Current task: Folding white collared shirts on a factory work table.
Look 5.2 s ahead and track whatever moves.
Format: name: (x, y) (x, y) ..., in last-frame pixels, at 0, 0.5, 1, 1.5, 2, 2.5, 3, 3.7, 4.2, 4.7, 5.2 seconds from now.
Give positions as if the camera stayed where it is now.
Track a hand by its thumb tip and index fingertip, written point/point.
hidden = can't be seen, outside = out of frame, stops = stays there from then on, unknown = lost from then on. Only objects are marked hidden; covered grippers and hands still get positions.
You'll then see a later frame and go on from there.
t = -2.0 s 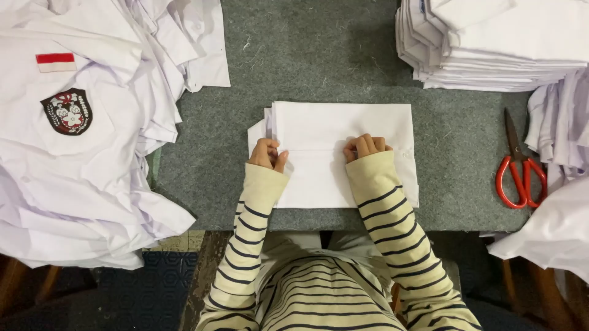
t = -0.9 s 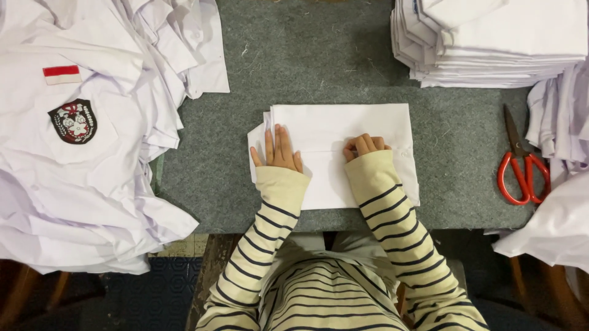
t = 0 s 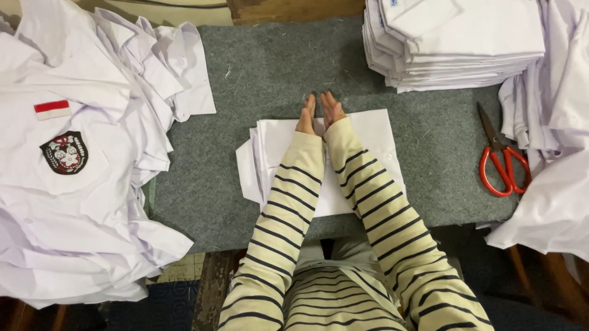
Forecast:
left hand: (303, 109)/(311, 94) (263, 110)/(269, 95) (254, 109)/(256, 92) (305, 163)/(317, 135) (289, 170)/(300, 143) (274, 176)/(277, 149) (265, 175)/(271, 148) (386, 106)/(372, 104) (389, 107)/(380, 110) (403, 146)/(389, 146) (399, 144)/(390, 142)
right hand: (340, 101)/(328, 91) (391, 94)/(378, 86) (406, 91)/(392, 81) (370, 159)/(348, 131) (389, 164)/(367, 137) (424, 170)/(399, 144) (467, 171)/(433, 146) (400, 190)/(406, 189) (396, 191)/(407, 196) (399, 176)/(405, 177) (398, 182)/(396, 161)

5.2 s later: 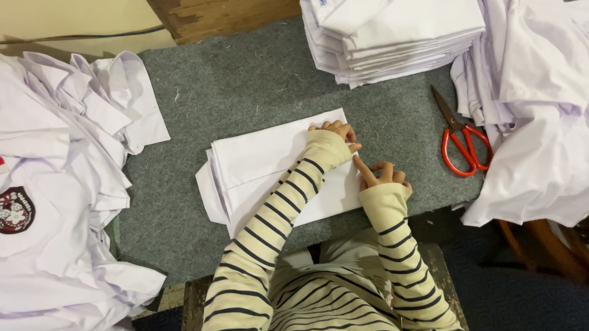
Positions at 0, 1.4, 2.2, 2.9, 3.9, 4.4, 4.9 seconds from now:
left hand: (359, 144)/(350, 142) (345, 146)/(330, 138) (281, 206)/(250, 188) (248, 199)/(227, 187) (235, 196)/(225, 192) (258, 199)/(246, 181) (256, 202)/(246, 182)
right hand: (364, 181)/(358, 161) (365, 176)/(363, 164) (252, 182)/(236, 158) (248, 181)/(244, 169) (257, 180)/(262, 174) (242, 162)/(235, 161) (238, 157)/(227, 143)

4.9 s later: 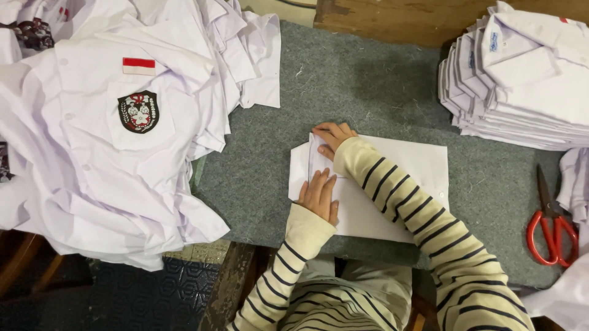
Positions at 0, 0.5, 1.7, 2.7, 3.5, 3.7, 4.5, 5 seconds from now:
folded white collared shirt: (371, 187) (374, 186) (368, 187) (375, 186) (414, 54) (409, 114) (379, 180) (375, 183)
left hand: (337, 199)/(334, 177) (326, 211)/(308, 186) (358, 172)/(343, 147) (335, 204)/(330, 175) (389, 56)/(417, 68) (378, 87)/(409, 102) (347, 203)/(325, 180) (337, 198)/(320, 163)
right hand: (321, 149)/(315, 132) (301, 175)/(297, 166) (414, 174)/(426, 159) (443, 181)/(443, 188) (459, 118)/(449, 103) (399, 171)/(401, 173) (381, 249)/(376, 252) (406, 206)/(424, 190)

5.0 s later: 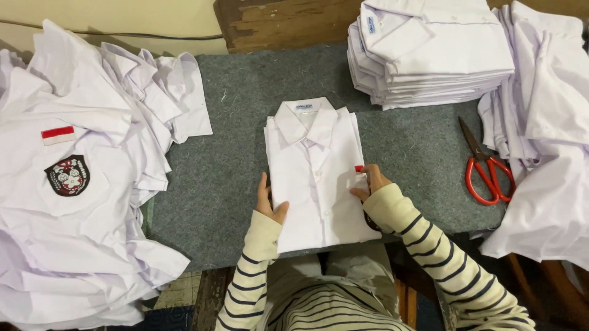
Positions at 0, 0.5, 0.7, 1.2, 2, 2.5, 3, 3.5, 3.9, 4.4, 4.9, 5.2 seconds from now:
left hand: (286, 202)/(262, 175) (317, 140)/(313, 120) (342, 117)/(339, 106) (347, 116)/(344, 113) (333, 100)/(328, 95) (273, 120)/(268, 125) (276, 123)/(271, 124) (271, 119)/(270, 123) (273, 114)/(272, 120) (267, 110)/(266, 117) (270, 124)/(268, 131) (272, 129)/(268, 140)
right hand: (353, 190)/(365, 171) (354, 172)/(364, 169) (359, 194)/(366, 198) (365, 209)/(371, 216) (364, 209)/(375, 209) (296, 112)/(301, 106) (290, 109)/(297, 110) (288, 103)/(294, 109) stops

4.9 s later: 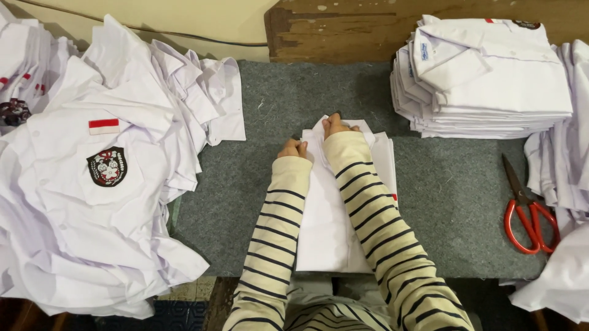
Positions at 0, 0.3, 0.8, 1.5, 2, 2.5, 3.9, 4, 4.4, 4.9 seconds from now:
left hand: (304, 142)/(300, 148) (306, 147)/(299, 157) (304, 155)/(297, 166) (305, 216)/(297, 222) (300, 250)/(293, 247) (317, 202)/(309, 187) (310, 127)/(305, 129) (310, 129)/(307, 130) (310, 133)/(307, 132) (305, 128)/(302, 133)

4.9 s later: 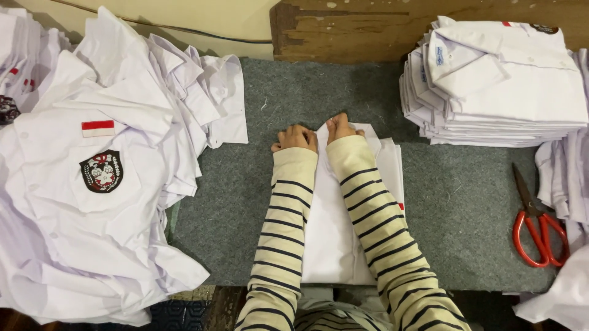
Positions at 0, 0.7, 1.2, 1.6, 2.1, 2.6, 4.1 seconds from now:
left hand: (311, 132)/(307, 137) (313, 134)/(307, 138) (312, 134)/(307, 138) (303, 136)/(298, 139) (311, 145)/(305, 148) (313, 151)/(301, 147) (321, 155)/(319, 133)

